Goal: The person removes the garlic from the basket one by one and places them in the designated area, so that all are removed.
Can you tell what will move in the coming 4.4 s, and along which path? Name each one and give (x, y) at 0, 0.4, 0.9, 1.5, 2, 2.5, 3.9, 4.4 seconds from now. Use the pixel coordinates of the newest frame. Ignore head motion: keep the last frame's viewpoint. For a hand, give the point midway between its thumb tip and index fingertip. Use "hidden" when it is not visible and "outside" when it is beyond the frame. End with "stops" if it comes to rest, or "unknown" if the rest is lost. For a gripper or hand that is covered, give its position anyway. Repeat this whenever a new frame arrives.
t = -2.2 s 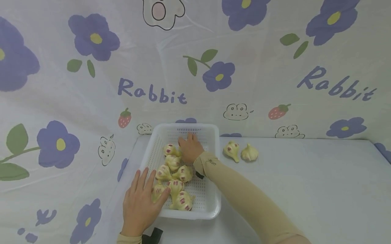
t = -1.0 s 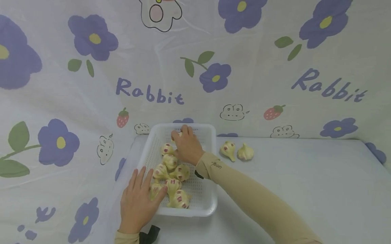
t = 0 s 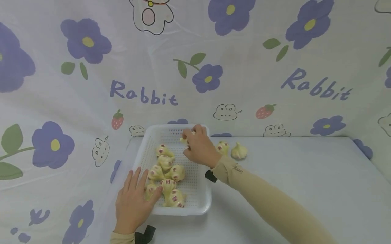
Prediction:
garlic bulb with purple marks: (189, 140) (202, 139) (217, 138) (234, 138) (251, 139) (258, 141) (254, 150) (254, 150)
right hand: (192, 143) (203, 141) (215, 139) (231, 139) (247, 140) (253, 142) (250, 149) (251, 147)

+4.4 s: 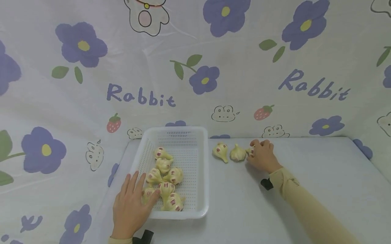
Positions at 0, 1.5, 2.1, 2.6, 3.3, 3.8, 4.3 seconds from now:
right hand: (249, 149) (232, 144) (214, 149) (200, 153) (187, 154) (173, 156) (172, 163)

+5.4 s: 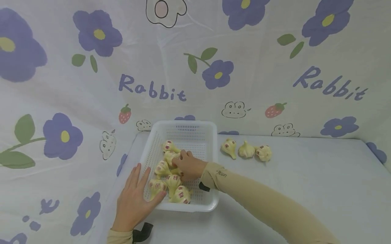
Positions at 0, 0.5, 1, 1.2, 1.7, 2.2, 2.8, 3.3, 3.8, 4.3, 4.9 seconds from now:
garlic bulb with purple marks: (182, 170) (182, 170) (181, 166) (181, 163) (182, 160) (198, 153) (225, 153) (229, 154) (234, 156) (234, 162) (233, 166)
right hand: (183, 168) (185, 168) (182, 165) (181, 165) (182, 160) (199, 153) (223, 152) (228, 153) (232, 156) (232, 161) (231, 162)

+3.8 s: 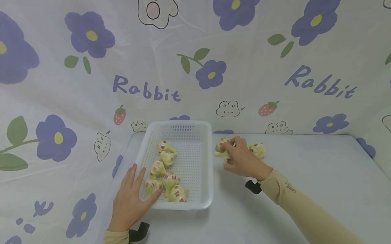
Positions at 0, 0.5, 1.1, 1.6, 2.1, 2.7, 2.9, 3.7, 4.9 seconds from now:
garlic bulb with purple marks: (228, 155) (228, 161) stops
right hand: (226, 155) (226, 160) (226, 162) (225, 161) (224, 161) (225, 156) (224, 154) (219, 154) (181, 166)

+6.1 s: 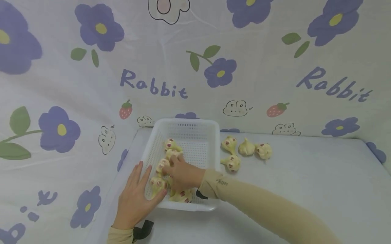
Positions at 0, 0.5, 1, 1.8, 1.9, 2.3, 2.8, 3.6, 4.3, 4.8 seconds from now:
garlic bulb with purple marks: (171, 181) (171, 182) (171, 181) (175, 166) (176, 166) (186, 160) (204, 157) (230, 156) (249, 161) (253, 163)
right hand: (175, 175) (175, 179) (177, 179) (179, 163) (179, 163) (188, 160) (204, 156) (229, 155) (245, 159) (247, 161)

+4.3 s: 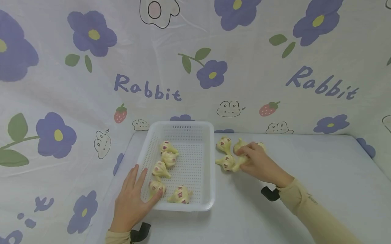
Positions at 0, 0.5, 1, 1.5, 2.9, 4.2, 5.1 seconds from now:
right hand: (239, 158) (242, 160) (241, 162) (239, 162) (240, 151) (211, 153) (184, 162)

